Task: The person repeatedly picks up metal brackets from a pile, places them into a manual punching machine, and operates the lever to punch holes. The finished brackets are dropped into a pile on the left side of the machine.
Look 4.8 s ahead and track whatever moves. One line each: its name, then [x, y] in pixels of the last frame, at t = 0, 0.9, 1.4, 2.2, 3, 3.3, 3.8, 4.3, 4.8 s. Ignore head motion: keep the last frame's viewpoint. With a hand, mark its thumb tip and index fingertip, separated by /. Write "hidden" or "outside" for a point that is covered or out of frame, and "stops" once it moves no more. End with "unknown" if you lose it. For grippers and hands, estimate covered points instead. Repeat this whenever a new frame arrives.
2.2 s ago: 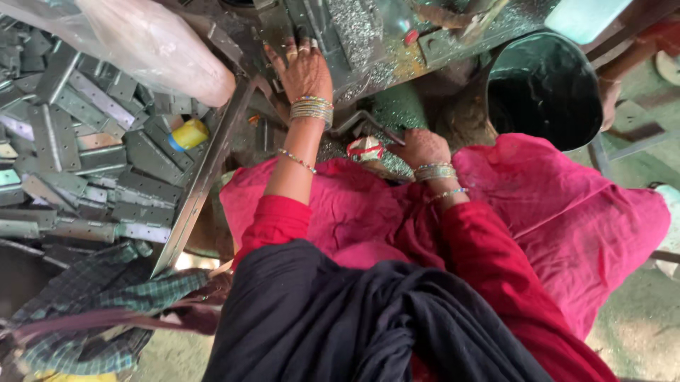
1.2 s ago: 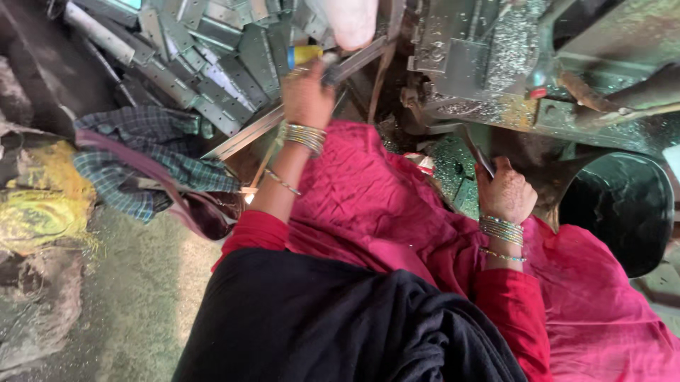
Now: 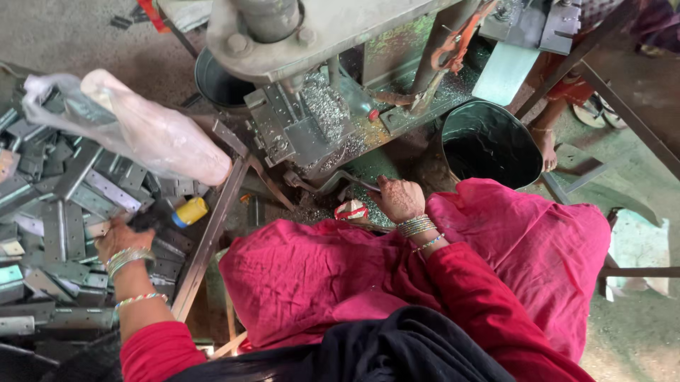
steel hinge bracket: [149, 220] [209, 173] [296, 143] [294, 133] [281, 121] [284, 131] [285, 123] [281, 113] [295, 128]
left hand: [157, 230]/[117, 217] [183, 193]/[163, 171] [317, 182]/[300, 158] [318, 165]/[295, 143] [293, 153]/[285, 143] [293, 157]/[288, 157] [296, 152]/[292, 142] [282, 134]/[279, 126] [310, 158]/[295, 138]
right hand: [370, 194]/[384, 188] [366, 196]/[379, 189] [363, 194]/[380, 187] [356, 187]/[383, 185] [356, 198]/[382, 200] [359, 198]/[382, 199] [362, 201]/[384, 196] [364, 205]/[384, 199] [368, 202]/[382, 189]

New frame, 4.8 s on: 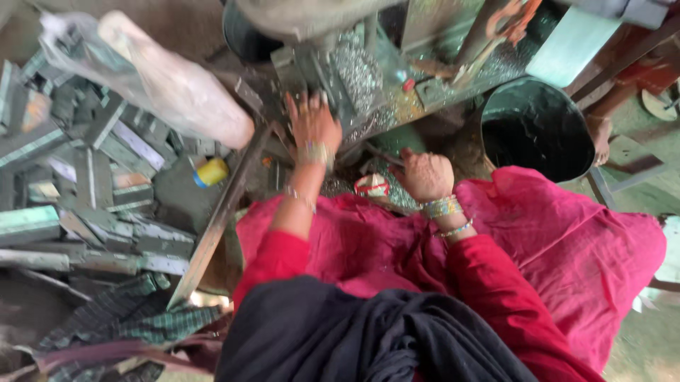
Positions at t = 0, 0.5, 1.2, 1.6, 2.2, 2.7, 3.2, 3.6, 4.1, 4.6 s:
steel hinge bracket: [322, 85] [328, 78] [316, 64] [327, 104] [324, 87] [318, 81] [313, 71] [309, 68] [299, 62] [309, 70]
left hand: [335, 119]/[322, 96] [339, 113]/[320, 83] [332, 94]/[328, 87] [335, 145]/[322, 117] [336, 121]/[321, 100] [329, 114]/[320, 98] [325, 107]/[314, 95] [323, 94]/[314, 78] [301, 81]/[298, 78] [310, 93]/[307, 91]

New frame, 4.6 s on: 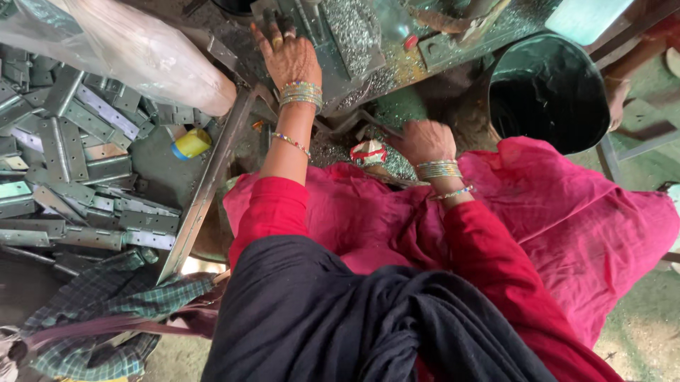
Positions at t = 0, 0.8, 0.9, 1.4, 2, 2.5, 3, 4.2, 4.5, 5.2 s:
steel hinge bracket: [301, 22] [298, 12] [301, 18] [282, 17] [84, 161] hidden hidden hidden hidden hidden
left hand: [302, 49]/[298, 48] [295, 32]/[293, 37] [298, 36]/[297, 37] [298, 42]/[292, 16] [132, 172]/[93, 152] [128, 157]/[94, 133] [140, 160]/[103, 145] [116, 158]/[84, 156] [134, 160]/[70, 167] [155, 177]/[130, 156]
right hand: [381, 138]/[407, 138] [382, 145]/[407, 141] [381, 145]/[403, 138] [388, 143]/[408, 136] [380, 145]/[403, 138] [389, 147]/[408, 141] [388, 154]/[405, 147] [389, 150]/[408, 145] [391, 151]/[410, 147] [390, 145]/[408, 139]

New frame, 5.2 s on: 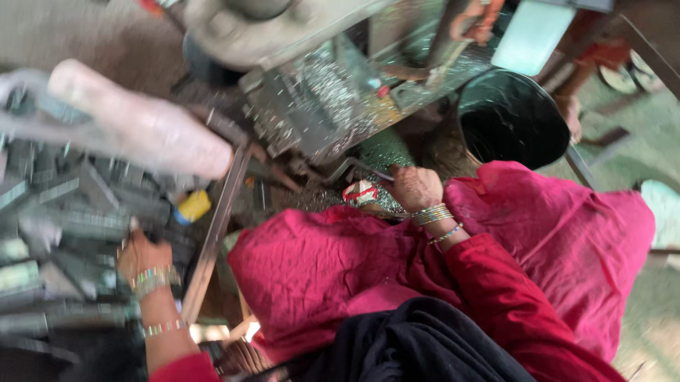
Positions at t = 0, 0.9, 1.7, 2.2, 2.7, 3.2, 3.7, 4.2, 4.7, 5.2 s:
bent metal press lever: [364, 168] [364, 164] [361, 164] [362, 166] [363, 161] [354, 161] [357, 163] [357, 169] [353, 160] [350, 159]
steel hinge bracket: hidden hidden [136, 259] [152, 247] [237, 149] [304, 115] [296, 109] [293, 104] stops
left hand: [159, 240]/[135, 223] [135, 223]/[95, 216] [151, 277]/[149, 264] [149, 271]/[130, 260] [225, 177]/[223, 161] [324, 152]/[320, 134] [312, 137]/[300, 124] [308, 128]/[297, 122] [310, 133]/[303, 136] [309, 133]/[300, 137]
right hand: [381, 183]/[396, 176] [381, 183]/[402, 174] [379, 181]/[398, 172] [378, 182]/[399, 175] [377, 179]/[397, 172] [368, 178]/[387, 172] [369, 182]/[394, 179] [364, 178]/[390, 172] [365, 179]/[393, 173] [360, 173]/[389, 172]

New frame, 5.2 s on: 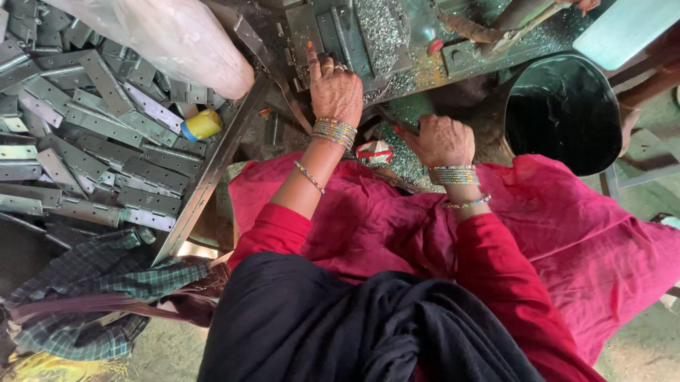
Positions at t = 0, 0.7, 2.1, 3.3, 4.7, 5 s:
bent metal press lever: [389, 118] [388, 117] [385, 121] [398, 141] [399, 143] [388, 137]
steel hinge bracket: [341, 40] [335, 30] [328, 26] [343, 10] [337, 19] [335, 48]
left hand: [352, 79]/[342, 82] [342, 66]/[334, 68] [336, 48]/[332, 45] [352, 45]/[347, 42] [340, 49]/[336, 43] [344, 88]/[338, 73]
right hand: [395, 135]/[426, 142] [394, 141]/[426, 143] [396, 142]/[426, 141] [405, 155]/[433, 153] [401, 163]/[427, 160] [399, 151]/[423, 146]

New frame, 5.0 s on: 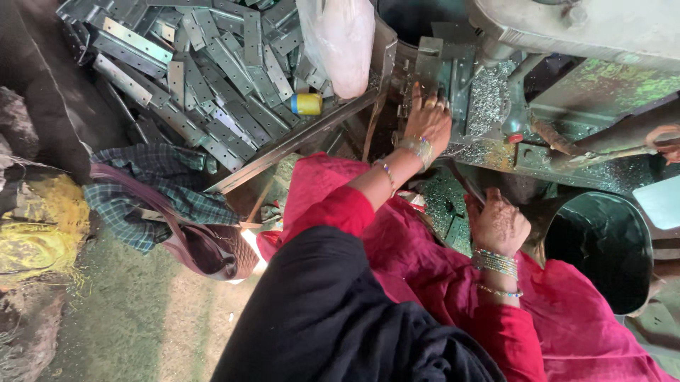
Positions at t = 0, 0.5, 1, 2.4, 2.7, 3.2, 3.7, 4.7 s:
bent metal press lever: [461, 180] [466, 179] [476, 186] [479, 178] stops
steel hinge bracket: [452, 87] [453, 110] [475, 95] [472, 115] stops
left hand: [442, 122]/[442, 108] [440, 136]/[447, 112] [473, 117]/[485, 97] [456, 145]/[454, 136] [455, 141]/[458, 131] [453, 146]/[455, 140] [455, 144]/[455, 138] [454, 143]/[456, 132]
right hand: [466, 196]/[489, 203] [475, 195]/[492, 193] [491, 197]/[508, 202] [495, 195]/[511, 200] [497, 194]/[516, 194] [495, 196]/[513, 203] stops

